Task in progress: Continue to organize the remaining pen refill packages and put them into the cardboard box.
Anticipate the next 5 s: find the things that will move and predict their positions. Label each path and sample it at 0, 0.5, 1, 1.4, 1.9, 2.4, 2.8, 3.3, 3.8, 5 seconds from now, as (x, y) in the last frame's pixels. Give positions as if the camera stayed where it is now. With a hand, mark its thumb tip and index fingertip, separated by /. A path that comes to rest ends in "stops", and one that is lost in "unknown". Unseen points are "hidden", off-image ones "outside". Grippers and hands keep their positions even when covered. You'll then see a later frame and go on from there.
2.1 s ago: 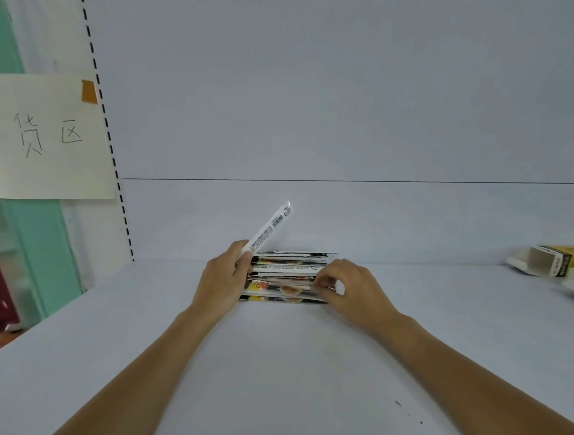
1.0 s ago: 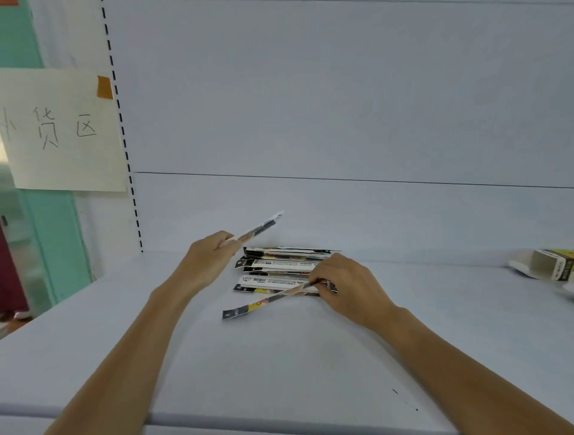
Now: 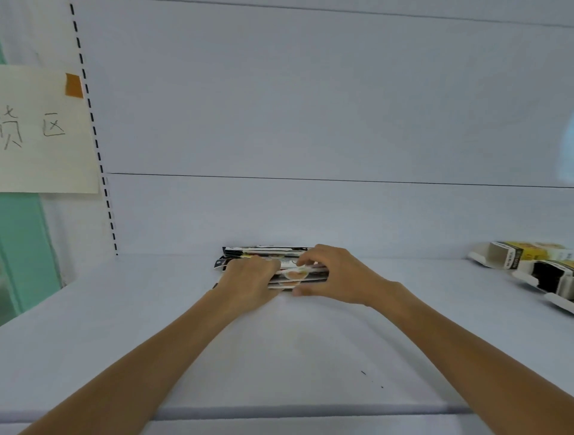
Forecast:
bunch of pen refill packages: (280, 278) (279, 282) (355, 283) (478, 266) (529, 298) outside (555, 302) outside hidden hidden
left hand: (283, 276)/(274, 268) (289, 285)/(275, 276) (358, 280)/(348, 273) (517, 268)/(479, 273) (571, 293)/(531, 292) outside (536, 298)/(527, 295) outside outside (212, 272)/(215, 255)
right hand: (292, 289)/(295, 265) (295, 307)/(295, 275) (385, 264)/(385, 276) (547, 230)/(527, 222) outside outside outside outside outside (310, 207)/(300, 181)

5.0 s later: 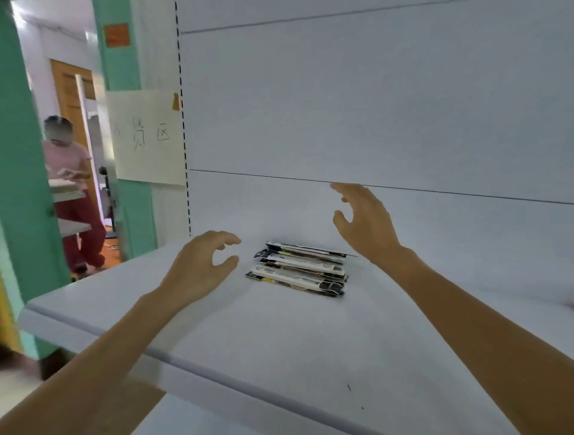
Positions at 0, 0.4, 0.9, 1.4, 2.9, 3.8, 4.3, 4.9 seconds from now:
bunch of pen refill packages: (296, 282) (296, 282) (295, 269) (307, 245) (354, 292) outside outside outside
left hand: (236, 257)/(242, 242) (292, 277)/(295, 269) (283, 271)/(283, 275) (300, 255)/(300, 254) (352, 293)/(342, 293) outside outside outside
right hand: (337, 210)/(332, 183) (351, 263)/(346, 244) (337, 273)/(329, 270) (312, 260)/(318, 272) (405, 268)/(401, 291) outside outside outside

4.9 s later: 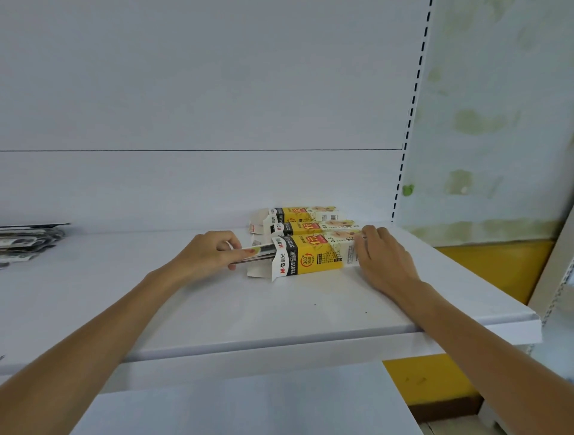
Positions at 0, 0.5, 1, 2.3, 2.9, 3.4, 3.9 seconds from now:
left hand: (256, 249)/(241, 256) (269, 240)/(271, 243) (262, 252)/(260, 250) outside outside outside outside
right hand: (360, 237)/(363, 239) (360, 234)/(365, 237) (360, 235)/(365, 237) (109, 198)/(102, 165) outside outside outside

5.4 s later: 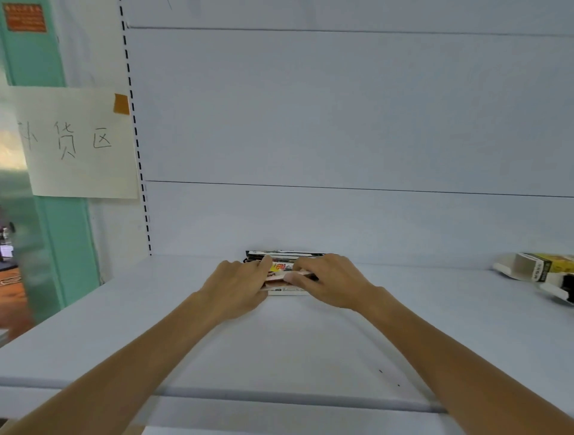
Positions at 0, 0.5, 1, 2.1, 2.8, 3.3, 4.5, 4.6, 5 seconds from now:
bunch of pen refill packages: (280, 273) (321, 287) (421, 282) outside outside hidden hidden hidden hidden
left hand: (269, 277)/(268, 257) (322, 290)/(317, 274) (437, 277)/(430, 267) outside outside/(550, 294) outside (571, 274)/outside (548, 274)/(558, 279) (315, 329)/(319, 319)
right hand: (282, 273)/(294, 269) (332, 301)/(346, 276) (453, 267)/(447, 273) outside outside outside outside outside (385, 256)/(370, 212)

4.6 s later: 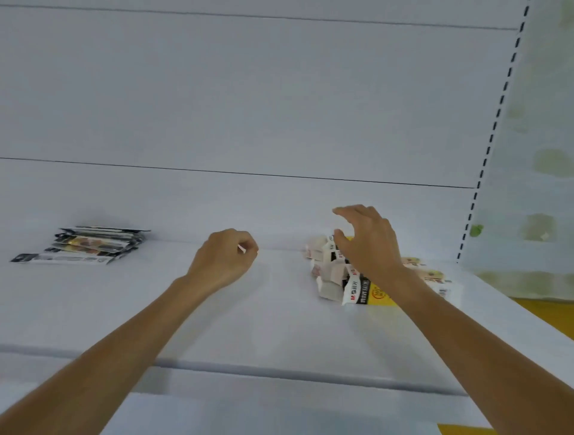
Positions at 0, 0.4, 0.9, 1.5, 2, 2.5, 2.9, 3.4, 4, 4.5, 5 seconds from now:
bunch of pen refill packages: (65, 257) (65, 257) (65, 257) (56, 256) (32, 263) (44, 265) (39, 260) (26, 258) (78, 247) (258, 252) (308, 276)
left hand: (251, 247)/(259, 251) outside outside (14, 259)/(4, 253) outside/(1, 248) (5, 254)/(24, 231) (13, 267)/(34, 250) (21, 266)/(8, 265) (71, 246)/(67, 244) (259, 245)/(245, 253) (304, 268)/(288, 274)
right hand: (339, 226)/(334, 205) (43, 221)/(34, 180) (11, 192)/(33, 171) (87, 242)/(92, 246) (46, 269)/(54, 267) (86, 244)/(92, 248) (34, 270)/(56, 267) (14, 254)/(40, 260) (110, 223)/(121, 244) (362, 237)/(371, 231) (397, 261)/(391, 256)

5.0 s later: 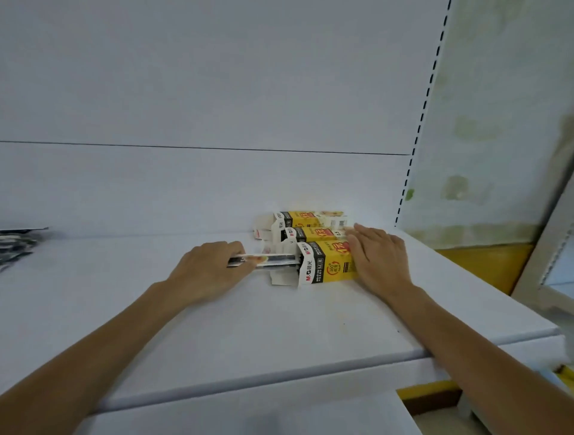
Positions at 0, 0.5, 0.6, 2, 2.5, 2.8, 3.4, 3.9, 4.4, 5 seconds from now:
bunch of pen refill packages: (262, 260) (259, 257) (259, 256) (289, 253) hidden hidden hidden hidden hidden hidden
left hand: (257, 253)/(239, 261) (254, 253)/(241, 246) (253, 255)/(241, 248) (301, 254)/(303, 255) (297, 246)/(304, 255) (297, 249)/(303, 250) (216, 240)/(221, 232) outside outside outside
right hand: (352, 234)/(344, 228) (354, 238)/(343, 234) (355, 238)/(343, 235) (353, 239)/(343, 242) (353, 239)/(344, 241) (352, 238)/(343, 241) (288, 205)/(283, 184) outside outside outside

